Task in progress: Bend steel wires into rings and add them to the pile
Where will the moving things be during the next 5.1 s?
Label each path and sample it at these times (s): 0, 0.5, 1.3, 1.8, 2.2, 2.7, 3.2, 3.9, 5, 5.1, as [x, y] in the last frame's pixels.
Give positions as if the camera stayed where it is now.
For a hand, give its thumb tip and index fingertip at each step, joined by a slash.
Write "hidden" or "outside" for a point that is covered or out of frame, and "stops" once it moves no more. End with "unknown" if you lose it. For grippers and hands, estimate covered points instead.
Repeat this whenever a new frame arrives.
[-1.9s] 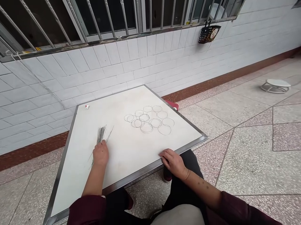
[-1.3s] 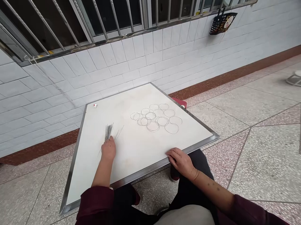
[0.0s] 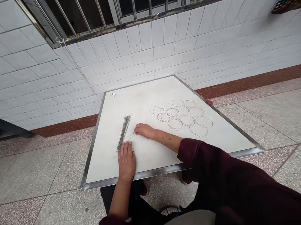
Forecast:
thin steel wire: [134, 133] [132, 133] [154, 136] [161, 159] [163, 165] [164, 166] [165, 165] [163, 168] [163, 184] [165, 189]
left hand: [131, 152]/[132, 142] [124, 144]/[124, 137] [134, 147]/[136, 142] [154, 158]/[156, 146] [153, 162]/[160, 156] [152, 162]/[153, 156] [148, 161]/[150, 157] [146, 162]/[147, 157] [143, 173]/[148, 170] [144, 176]/[151, 175]
right hand: [137, 134]/[136, 135] [136, 134]/[137, 135] [155, 132]/[154, 134] [167, 153]/[167, 154] [169, 160]/[168, 160] [171, 161]/[169, 161] [172, 160]/[170, 159] [174, 161]/[170, 161] [177, 171]/[163, 157] [179, 173]/[164, 155]

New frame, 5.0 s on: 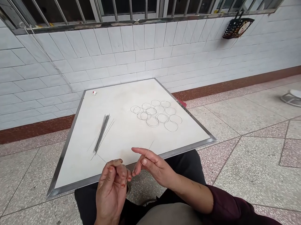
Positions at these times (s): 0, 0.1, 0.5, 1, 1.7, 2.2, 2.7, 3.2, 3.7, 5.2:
thin steel wire: [129, 172] [130, 175] [134, 191] [139, 201] [140, 210] [144, 207] [148, 201] [152, 202] [154, 203] [160, 201]
left hand: [113, 165]/[118, 163] [114, 168]/[121, 166] [118, 179]/[125, 187] [123, 187]/[129, 202] [125, 187]/[137, 199] [131, 186]/[142, 204] [137, 190]/[146, 201] [142, 192]/[152, 203] [143, 193]/[151, 200] [148, 195]/[150, 197]
right hand: [144, 160]/[133, 150] [145, 162]/[135, 148] [150, 162]/[136, 151] [151, 164]/[139, 153] [146, 182]/[129, 169] [146, 197]/[128, 185] [146, 188]/[134, 187] [148, 190]/[137, 193] [148, 190]/[140, 193] [146, 188]/[145, 189]

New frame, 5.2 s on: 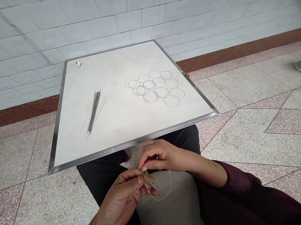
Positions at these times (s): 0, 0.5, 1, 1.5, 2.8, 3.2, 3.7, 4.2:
thin steel wire: [157, 183] [155, 180] [149, 172] [144, 170] [131, 153] [131, 152] [129, 151] [129, 152]
left hand: [144, 177]/[146, 179] [144, 180]/[148, 185] [138, 179]/[142, 191] [135, 179]/[138, 189] [125, 167]/[126, 164] [126, 165]/[127, 165] [126, 165]/[126, 163] [125, 165]/[125, 166]
right hand: [142, 172]/[140, 172] [143, 171]/[139, 174] [144, 156]/[143, 160] [142, 156]/[139, 156] [135, 175]/[137, 169] [136, 175]/[137, 168] [136, 169]/[137, 164] [137, 168]/[139, 166]

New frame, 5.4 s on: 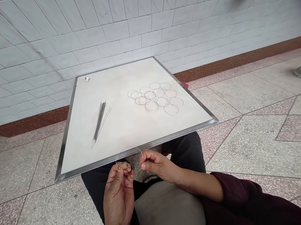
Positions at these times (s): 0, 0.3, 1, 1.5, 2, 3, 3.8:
thin steel wire: [129, 161] [134, 162] [142, 166] [149, 172] [150, 175] [156, 177] [153, 171]
left hand: [124, 167]/[122, 168] [127, 168]/[126, 170] [136, 170]/[134, 173] [142, 171]/[143, 178] [143, 173]/[144, 180] [144, 172]/[146, 173] [142, 172]/[145, 170]
right hand: [141, 165]/[143, 165] [144, 158]/[146, 158] [148, 151]/[144, 152] [145, 159]/[140, 159] [144, 166]/[138, 170] [146, 169]/[143, 170] [146, 165]/[143, 166]

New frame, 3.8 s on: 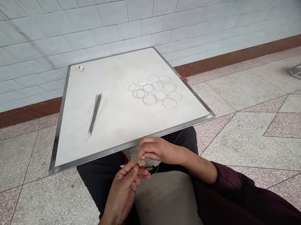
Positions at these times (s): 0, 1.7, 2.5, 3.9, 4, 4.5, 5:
thin steel wire: [149, 164] [152, 178] [153, 176] [145, 164] [140, 162] [131, 155] [130, 152]
left hand: [138, 166]/[140, 164] [144, 172]/[143, 168] [145, 177]/[144, 176] [136, 172]/[133, 173] [132, 169]/[129, 169] [126, 164]/[123, 165] [129, 165]/[127, 166]
right hand: [142, 159]/[139, 159] [143, 168]/[140, 171] [145, 166]/[140, 168] [143, 150]/[142, 150] [143, 149]/[142, 151] [138, 174]/[136, 169] [138, 163]/[139, 164]

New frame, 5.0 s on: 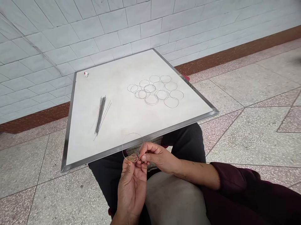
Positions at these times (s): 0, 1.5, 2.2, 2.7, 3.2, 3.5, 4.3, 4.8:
thin steel wire: [134, 148] [135, 143] [136, 142] [137, 141] [137, 142] [137, 140] [136, 142] [135, 139]
left hand: [133, 160]/[131, 161] [131, 155]/[129, 157] [131, 152]/[131, 154] [133, 151]/[133, 154] [131, 152]/[132, 153] [132, 151]/[133, 153] [130, 150]/[127, 154] [129, 151]/[130, 149]
right hand: [141, 158]/[142, 159] [137, 160]/[138, 157] [136, 158]/[137, 156] [138, 153]/[142, 154] [137, 157]/[139, 154] [138, 155]/[141, 154] [145, 154]/[148, 152] [143, 148]/[148, 151]

